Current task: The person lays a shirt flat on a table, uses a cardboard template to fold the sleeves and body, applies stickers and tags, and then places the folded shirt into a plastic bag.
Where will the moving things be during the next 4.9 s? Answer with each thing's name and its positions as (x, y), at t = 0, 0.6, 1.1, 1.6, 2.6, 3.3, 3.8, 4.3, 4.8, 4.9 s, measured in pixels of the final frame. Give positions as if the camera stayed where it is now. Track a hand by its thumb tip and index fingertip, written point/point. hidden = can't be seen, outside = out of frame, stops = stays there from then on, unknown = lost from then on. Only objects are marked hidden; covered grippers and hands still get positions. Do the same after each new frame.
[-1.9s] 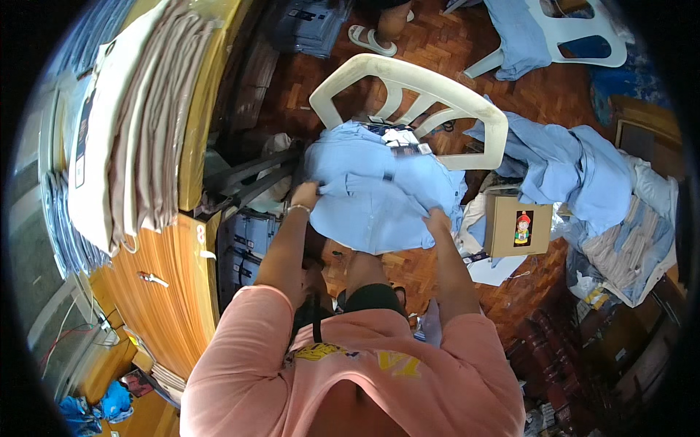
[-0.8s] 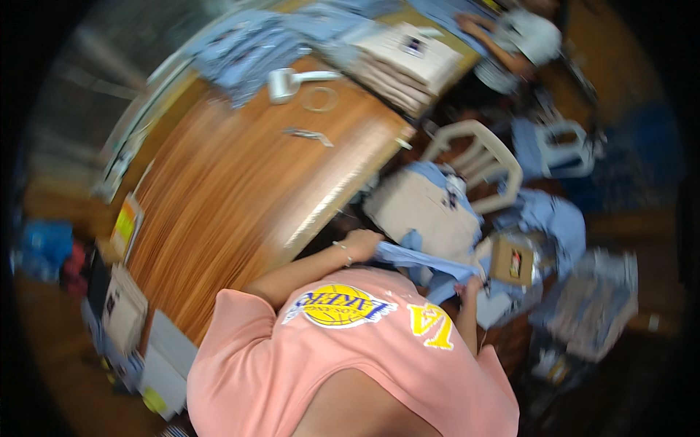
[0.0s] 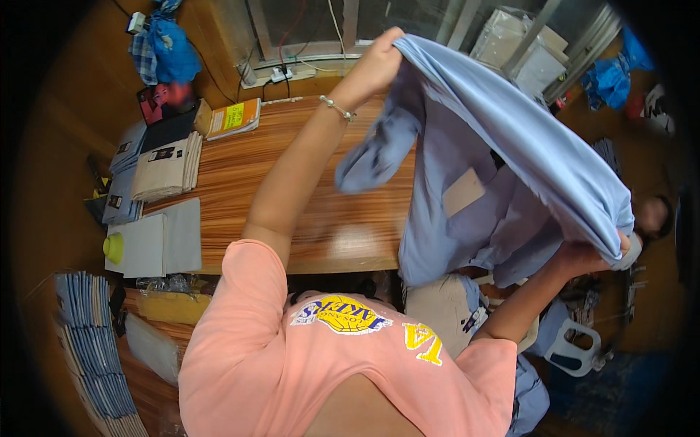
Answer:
light blue shirt: (492, 169) (309, 166) (300, 186) (304, 196) (310, 194) (313, 195) (308, 197) stops
left hand: (400, 45)/(412, 48) (211, 150)/(205, 143) (242, 236)/(235, 222) (234, 229)/(228, 217) (246, 149)/(244, 145) (237, 145)/(237, 145) (233, 165)/(230, 153) (228, 165)/(222, 161) (234, 173)/(236, 168) (236, 167)/(237, 163)
right hand: (614, 239)/(612, 230) (291, 221)/(291, 209) (398, 220)/(410, 200) (404, 220)/(417, 199) (390, 153)/(393, 138) unknown

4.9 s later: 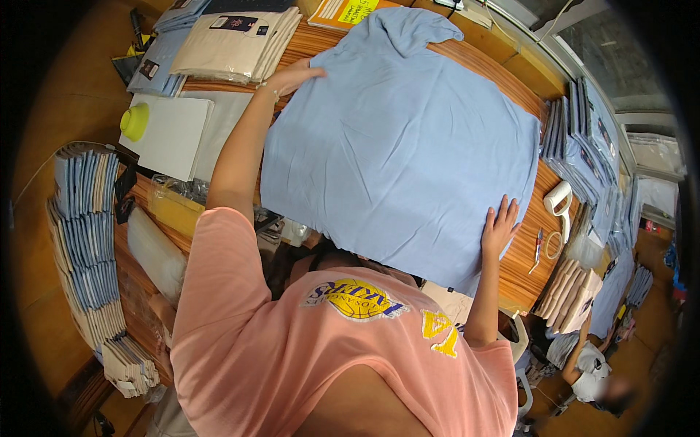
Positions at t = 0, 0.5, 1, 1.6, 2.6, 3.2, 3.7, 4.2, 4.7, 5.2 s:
light blue shirt: (400, 153) (399, 151) (404, 146) (406, 149) (392, 152) (403, 209) (405, 152) (403, 153) stops
cardboard folding sheet: (168, 137) (168, 137) (168, 137) (168, 137) (168, 136) (344, 138) (384, 165) (388, 168) (387, 169) (350, 123)
left hand: (330, 76)/(330, 67) (318, 66)/(323, 50) (331, 49)/(323, 44) (333, 63)/(332, 49) (197, 156)/(191, 149) (265, 120)/(259, 88) (318, 58)/(313, 50) (326, 69)/(315, 53) (325, 84)/(324, 61) (285, 138)/(272, 119)

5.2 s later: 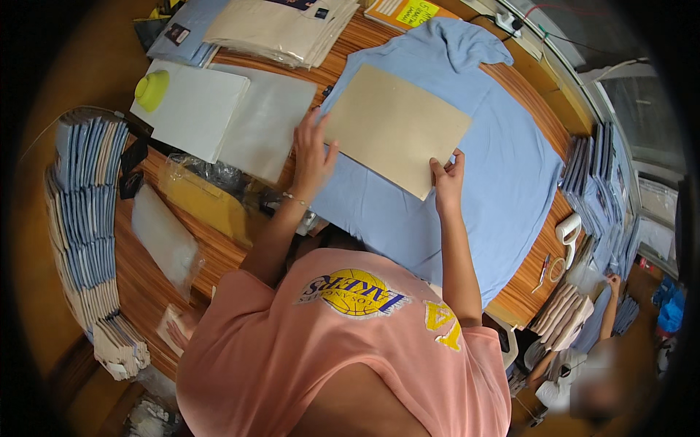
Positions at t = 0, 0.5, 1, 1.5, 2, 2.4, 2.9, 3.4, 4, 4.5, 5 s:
light blue shirt: (437, 164) (437, 164) (437, 164) (437, 164) (431, 164) (430, 164) (449, 171) (455, 152) (454, 148) (441, 167) (438, 155)
cardboard folding sheet: (396, 129) (387, 130) (382, 128) (381, 126) (359, 117) stops
left hand: (330, 134)/(318, 111) (357, 168)/(363, 139) (354, 166)/(357, 140) (351, 166)/(354, 140) (337, 228)/(340, 234) (329, 205)/(342, 205) (344, 146)/(337, 126) (420, 148)/(420, 138) (422, 140)/(428, 133) (413, 160)/(420, 149) (335, 125)/(329, 125)
right hand: (435, 160)/(445, 150) (426, 161)/(443, 148) (421, 164)/(434, 143) (422, 163)/(434, 142) (490, 281)/(492, 283) (473, 297)/(467, 296) (526, 274)/(531, 267) (529, 245)/(530, 243) (527, 232)/(539, 229) (505, 258)/(523, 250) (345, 103)/(349, 96)

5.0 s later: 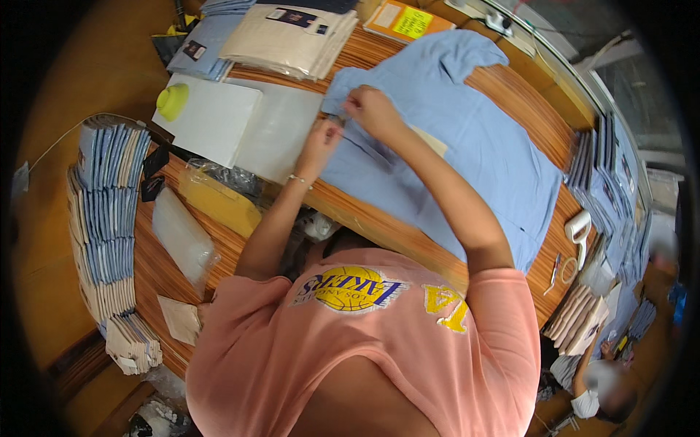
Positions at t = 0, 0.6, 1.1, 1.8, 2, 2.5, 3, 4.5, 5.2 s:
light blue shirt: (443, 158) (437, 153) (433, 165) (451, 174) (443, 168) (455, 175) (438, 193) (415, 176) (425, 196)
left hand: (342, 133)/(337, 133) (362, 150)/(350, 133) (363, 142)/(371, 152) (347, 112)/(333, 95) (408, 65)/(397, 48) (399, 63)/(397, 53) (406, 198)/(413, 187) (434, 221)/(456, 216) (402, 182)/(384, 177)
right hand: (350, 110)/(353, 104) (464, 38)/(467, 30) (520, 204)/(510, 184) (540, 208)/(539, 200) (555, 173)/(551, 166) (574, 211)/(578, 206) (526, 284)/(527, 277) (410, 86)/(389, 72) (462, 272)/(476, 242)

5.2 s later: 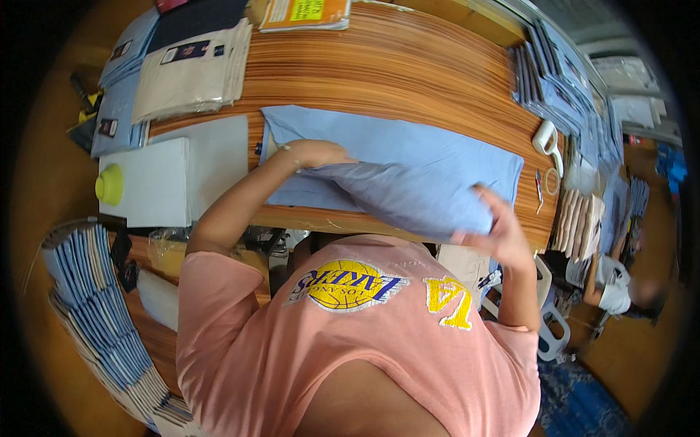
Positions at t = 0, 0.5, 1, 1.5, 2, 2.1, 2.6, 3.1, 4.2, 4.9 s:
light blue shirt: (388, 169) (388, 170) (389, 168) (395, 167) (378, 160) (377, 161) (367, 162) (433, 173) stops
cardboard folding sheet: (282, 153) (282, 153) (282, 153) (282, 153) (282, 153) (282, 153) (282, 153) (411, 127) hidden hidden
left hand: (360, 166)/(340, 167) (297, 135)/(294, 121) (371, 144)/(371, 116) (457, 184)/(464, 158) (456, 176)/(449, 161) (451, 176)/(442, 157) (464, 211)/(460, 181) (422, 182)/(416, 169) (398, 124)/(391, 121) (390, 130)/(394, 125)
right hand: (456, 237)/(458, 202) (481, 183)/(485, 174) (507, 192)/(522, 187) (499, 195)/(503, 178) (491, 188)/(489, 168) (485, 184)/(484, 169) (481, 160)/(466, 157) (483, 159)/(465, 145) (469, 127)/(473, 132) (471, 125)/(463, 122)

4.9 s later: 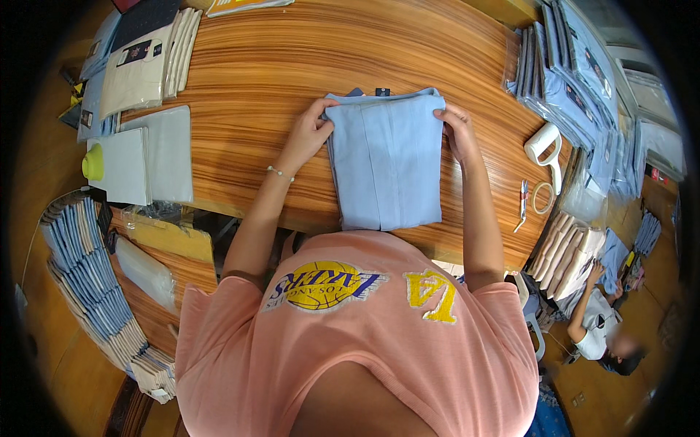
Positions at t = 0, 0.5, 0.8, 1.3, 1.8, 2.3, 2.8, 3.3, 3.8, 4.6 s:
light blue shirt: (386, 162) (388, 160) (388, 160) (387, 157) (395, 152) (389, 192) (386, 185) (387, 178) (387, 174) (389, 181)
left hand: (329, 116)/(335, 110) (330, 105)/(332, 104) (327, 102)/(332, 103) (336, 107)/(333, 99) (338, 93)/(331, 82) (318, 242)/(321, 238) (329, 217)/(321, 213) (330, 216)/(331, 210) (326, 216)/(325, 204) (402, 209)/(398, 189)
right hand: (435, 112)/(427, 107) (439, 110)/(435, 94) (436, 109)/(435, 92) (439, 99)/(442, 93) (446, 102)/(452, 99) (415, 264)/(410, 261) (415, 241)/(418, 234) (407, 238)/(418, 229) (409, 240)/(413, 238) (439, 191)/(436, 179)

